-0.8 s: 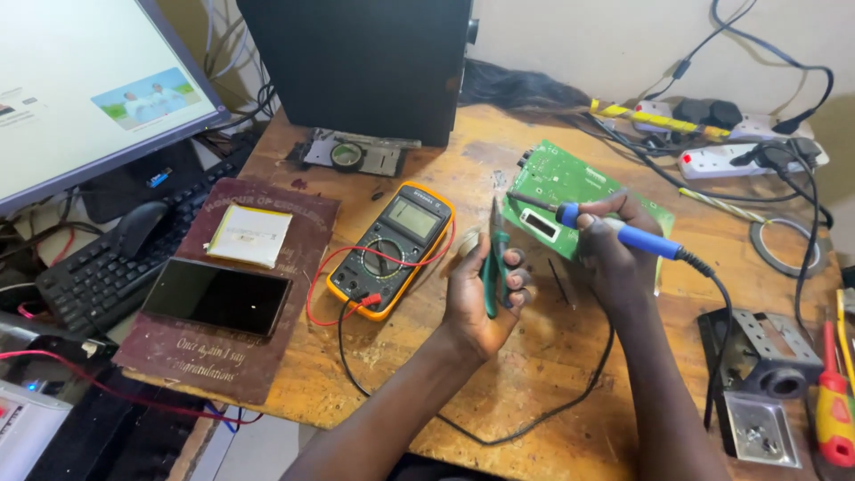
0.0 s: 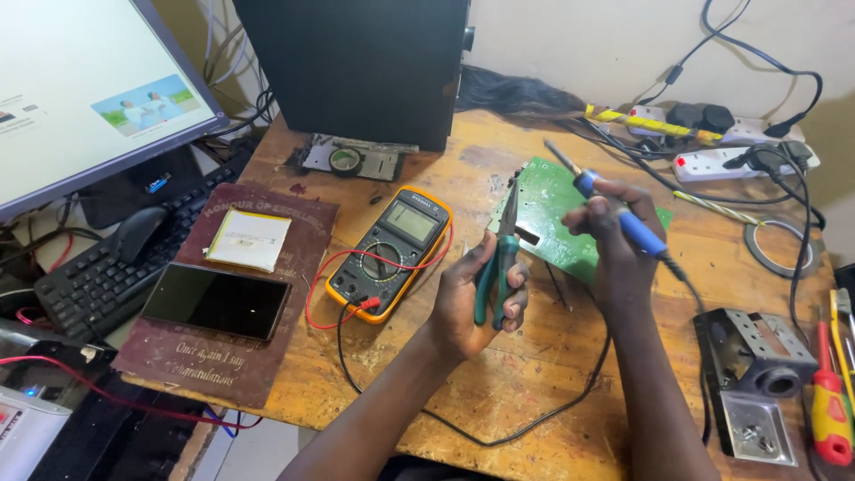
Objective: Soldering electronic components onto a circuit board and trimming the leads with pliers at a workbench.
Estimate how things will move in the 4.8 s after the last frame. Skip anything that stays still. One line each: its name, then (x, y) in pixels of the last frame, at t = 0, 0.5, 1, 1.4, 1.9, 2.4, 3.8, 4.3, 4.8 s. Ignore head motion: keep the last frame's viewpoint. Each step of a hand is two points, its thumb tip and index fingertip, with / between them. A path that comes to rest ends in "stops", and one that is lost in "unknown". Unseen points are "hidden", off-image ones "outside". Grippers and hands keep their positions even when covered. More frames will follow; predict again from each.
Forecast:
green-handled pliers: (502, 254) (528, 272) (535, 284) (539, 290) (542, 294) (529, 289) (501, 234) (545, 258) (563, 250)
blue soldering iron: (615, 210) (601, 202) (608, 202) (609, 203) (579, 159) (550, 148) (611, 202) (644, 210) (656, 207)
green circuit board: (577, 216) (577, 216) (577, 216) (577, 216) (577, 216) (577, 216) (626, 203) (611, 177) (619, 171)
left hand: (487, 236)/(522, 247) (514, 246)/(537, 292) (522, 257)/(539, 307) (533, 289)/(563, 276) (536, 303)/(551, 283) (526, 301)/(536, 280) (504, 254)/(511, 214) (536, 283)/(569, 237) (568, 268)/(592, 245)
right hand: (594, 200)/(599, 184) (559, 213)/(594, 182) (577, 221)/(606, 187) (579, 229)/(604, 190) (545, 176)/(556, 143) (518, 157)/(522, 136) (580, 225)/(587, 211) (603, 229)/(620, 218) (606, 229)/(636, 217)

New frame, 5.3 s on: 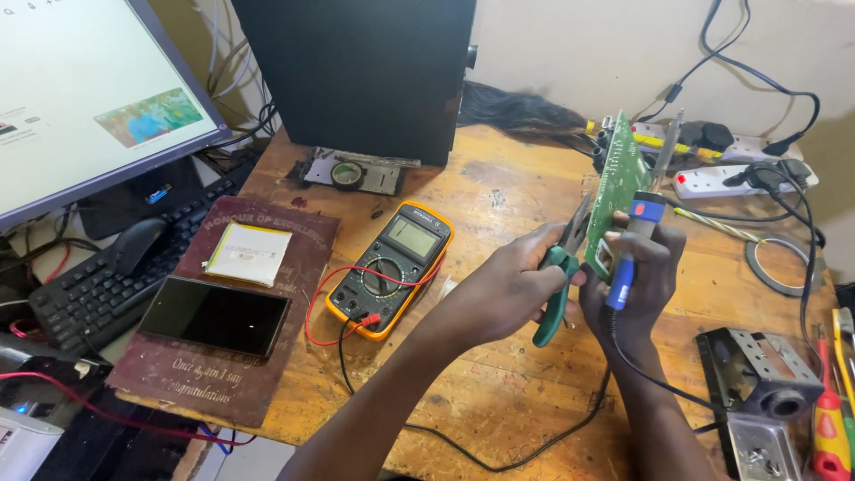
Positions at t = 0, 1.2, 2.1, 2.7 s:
green-handled pliers: (562, 265) (546, 259) (524, 258) (525, 258)
blue soldering iron: (640, 231) (618, 225) (646, 246) (650, 244)
green circuit board: (617, 200) (621, 197) (597, 206) (600, 205)
left hand: (561, 280)/(589, 238) (564, 254)/(565, 247) (535, 236)/(536, 253) (532, 236)/(528, 253)
right hand: (583, 246)/(612, 243) (586, 242)/(588, 236) (671, 248)/(646, 232) (671, 240)/(644, 228)

